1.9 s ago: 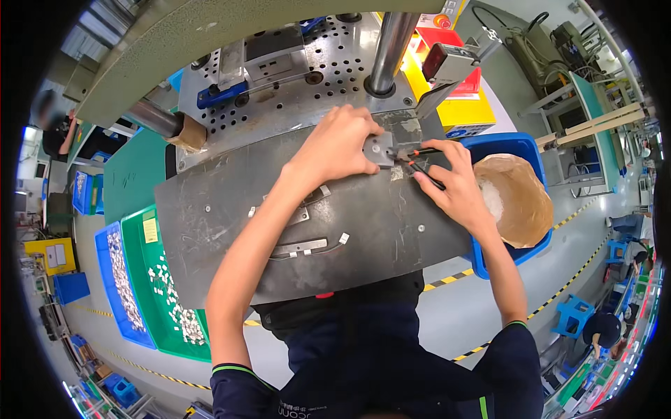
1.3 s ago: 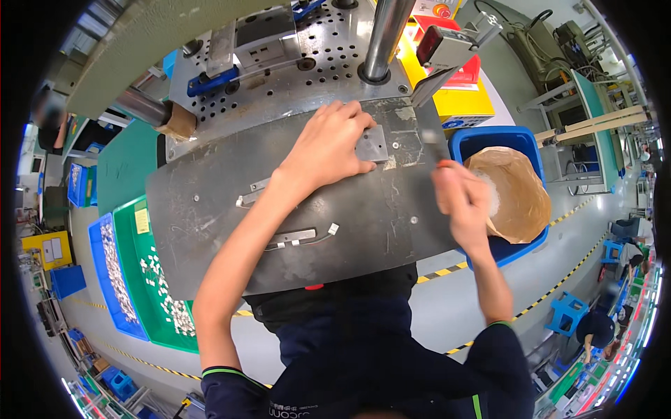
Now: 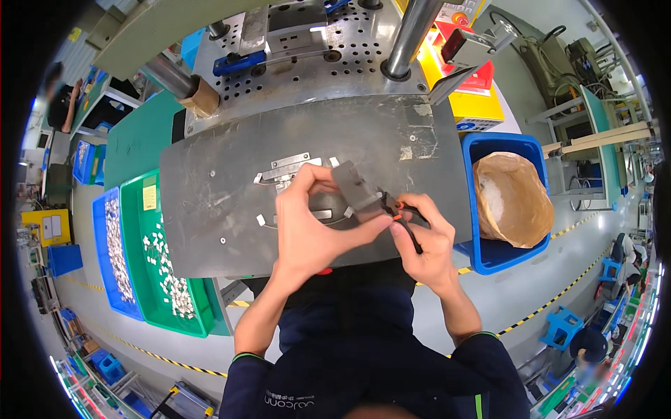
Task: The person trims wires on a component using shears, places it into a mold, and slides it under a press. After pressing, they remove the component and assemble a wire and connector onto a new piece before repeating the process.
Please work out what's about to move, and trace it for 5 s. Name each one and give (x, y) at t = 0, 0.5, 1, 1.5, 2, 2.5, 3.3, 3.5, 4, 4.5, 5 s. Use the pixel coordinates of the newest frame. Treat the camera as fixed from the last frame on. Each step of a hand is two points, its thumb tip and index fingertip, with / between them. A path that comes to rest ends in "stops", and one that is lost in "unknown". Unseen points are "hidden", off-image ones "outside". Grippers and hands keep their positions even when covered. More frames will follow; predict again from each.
black and orange shears: (399, 215) (523, 221) (388, 158) stops
square steel mold top block: (358, 190) (312, 272) (334, 254) (326, 240) (310, 175) (313, 175) (300, 38) (305, 33) (314, 24) hidden hidden
steel mold base plate: (290, 174) (290, 174) (290, 174) (290, 174) (297, 178) (303, 182) (296, 44) hidden hidden hidden hidden
left hand: (374, 217)/(347, 183) (308, 285)/(307, 253) (327, 276)/(328, 237) (313, 263)/(300, 217) (302, 199)/(296, 154) (300, 201)/(299, 163) (285, 53)/(284, 28) (295, 153)/(305, 146) (301, 148)/(311, 142) (281, 235)/(285, 226) (259, 282)/(259, 282)
right hand: (389, 225)/(398, 230) (528, 213)/(521, 222) (392, 189)/(390, 178) (346, 258)/(324, 238) (325, 198)/(308, 173) (330, 197)/(316, 157) (314, 33)/(329, 12) (308, 35)/(320, 16) (311, 4)/(317, 10) (338, 136)/(334, 133) (419, 258)/(417, 267)

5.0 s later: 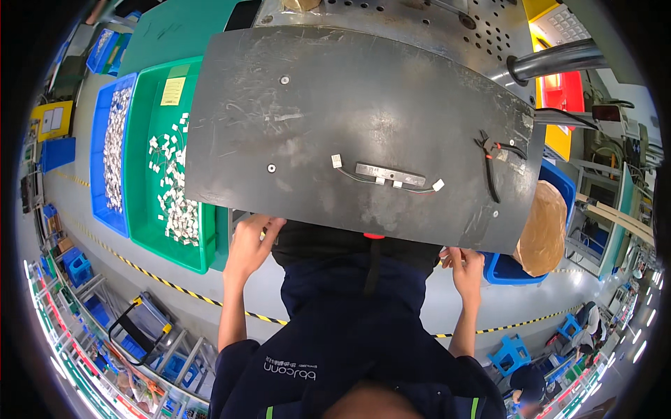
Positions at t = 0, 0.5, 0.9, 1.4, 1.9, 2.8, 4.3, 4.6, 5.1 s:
thin wire with white connectors: (354, 177) (354, 177) (358, 193) (359, 220) (363, 245) (374, 216) (372, 201) stops
left hand: (281, 221)/(279, 220) (323, 198)/(324, 188) (334, 205)/(338, 193) (348, 228)/(353, 222) (355, 244)/(358, 237) (368, 192)/(367, 181) (366, 183)/(364, 174) (367, 183)/(364, 173) (369, 187)/(369, 174)
right hand: (450, 248)/(443, 254) (400, 260)/(401, 253) (331, 287)/(332, 279) (368, 236)/(370, 218) (360, 248)/(365, 228) (393, 192)/(401, 191) (412, 183)/(411, 175) (406, 186)/(410, 168) (485, 137)/(485, 123)

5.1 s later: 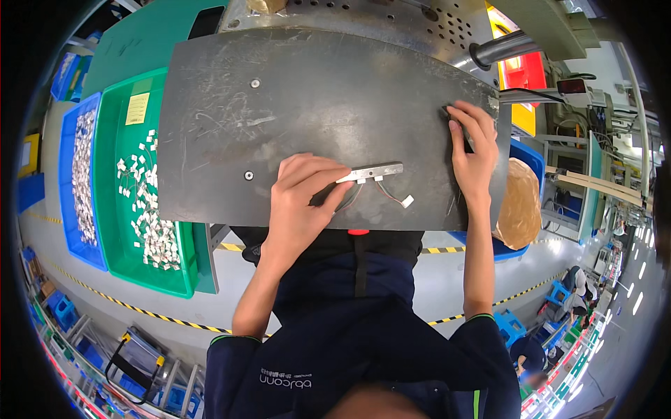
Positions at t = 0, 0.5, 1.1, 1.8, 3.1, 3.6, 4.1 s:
metal insert bar with wired connectors: (370, 172) (363, 163) (364, 83) (369, 84) (372, 80) stops
left hand: (347, 184)/(345, 171) (356, 166)/(355, 159) (359, 93)/(355, 75) (352, 94)/(353, 90) (351, 89)/(353, 85) stops
right hand: (453, 122)/(452, 109) (373, 170)/(371, 160) (378, 98)/(377, 82) (380, 98)/(384, 94) (387, 99)/(391, 93) (381, 98)/(385, 92) (384, 91)/(390, 84)

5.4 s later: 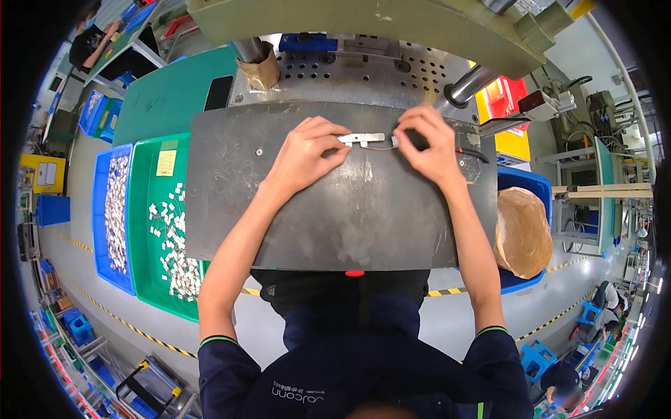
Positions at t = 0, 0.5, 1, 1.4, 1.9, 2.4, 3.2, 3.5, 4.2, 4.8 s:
square steel mold top block: hidden hidden hidden hidden hidden (382, 27) (361, 197) (361, 206) (430, 138) (430, 138)
steel mold base plate: hidden hidden hidden hidden hidden hidden (361, 206) (356, 187) stops
left hand: (344, 150)/(342, 146) (348, 148)/(345, 142) (350, 144)/(347, 138) (349, 140)/(345, 132) (315, 106)/(317, 107) (329, 119)/(320, 120) (337, 218)/(342, 181) (335, 218)/(340, 183) (327, 192)/(341, 172) (326, 178)/(336, 174)
right hand: (398, 134)/(403, 129) (371, 146)/(377, 142) (371, 142)/(375, 126) (372, 142)/(378, 120) (400, 125)/(400, 117) (372, 17)/(379, 7) (361, 216)/(366, 176) (365, 222)/(364, 180) (381, 190)/(377, 169) (391, 176)/(381, 181)

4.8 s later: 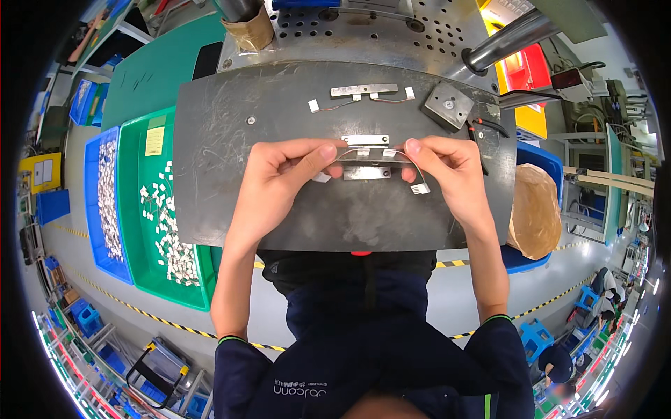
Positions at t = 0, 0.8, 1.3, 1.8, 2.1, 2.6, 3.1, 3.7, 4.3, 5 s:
black and orange shears: (477, 126) (477, 126) (477, 126) (477, 126) (477, 126) (477, 126) (477, 126) (477, 126) (476, 133) (464, 153)
square steel mold top block: (448, 106) (448, 106) (448, 106) (448, 106) (448, 106) (448, 106) (448, 106) (448, 106) (448, 106) (454, 137)
metal insert bar with wired connectors: (372, 155) (364, 200) stops
metal insert bar with wired connectors: (364, 90) (364, 90) (366, 101) (369, 147) stops
thin wire with white connectors: (334, 107) (334, 107) (338, 135) (341, 165) hidden hidden hidden hidden hidden (330, 158)
left hand: (331, 149)/(342, 144) (338, 202)/(340, 186) (335, 109)/(346, 93) (351, 168)/(360, 146) (349, 170)/(357, 156) (343, 168)/(354, 155) (343, 167)/(356, 147) (354, 159)/(360, 144) (390, 141)/(393, 111) (437, 153)/(456, 120)
right hand: (406, 147)/(393, 152) (395, 194)/(393, 185) (398, 111)/(387, 94) (386, 170)/(379, 148) (385, 171)/(379, 153) (390, 169)/(379, 153) (391, 163)/(378, 138) (375, 159)/(369, 145) (461, 148)/(480, 113) (452, 166)/(465, 161)

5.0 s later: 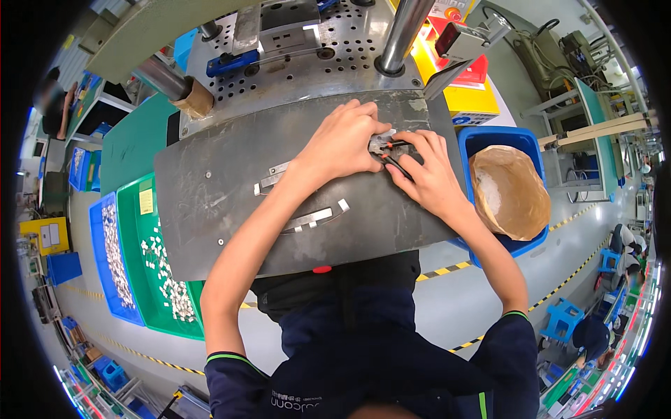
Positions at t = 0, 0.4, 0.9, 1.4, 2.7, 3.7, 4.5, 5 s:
black and orange shears: (393, 155) (414, 161) (405, 157) (517, 183) (510, 180) (383, 141) stops
square steel mold top block: (381, 144) (382, 146) (384, 147) (384, 150) (375, 253) (377, 246) (296, 179) (304, 184)
steel mold base plate: (276, 178) (276, 178) (276, 178) (276, 178) (276, 178) (276, 178) (289, 186) (296, 191)
left hand: (374, 163)/(385, 126) (376, 166)/(384, 126) (378, 169)/(385, 128) (378, 169)/(384, 129) (374, 264)/(369, 233) (368, 270)/(368, 229) (303, 207)/(290, 163) (303, 207)/(295, 169)
right hand: (392, 171)/(402, 162) (417, 178)/(431, 178) (403, 170)/(416, 170) (515, 189)/(506, 197) (504, 186)/(505, 197) (392, 267)/(374, 238) (324, 200)/(304, 180) (330, 202)/(307, 164)

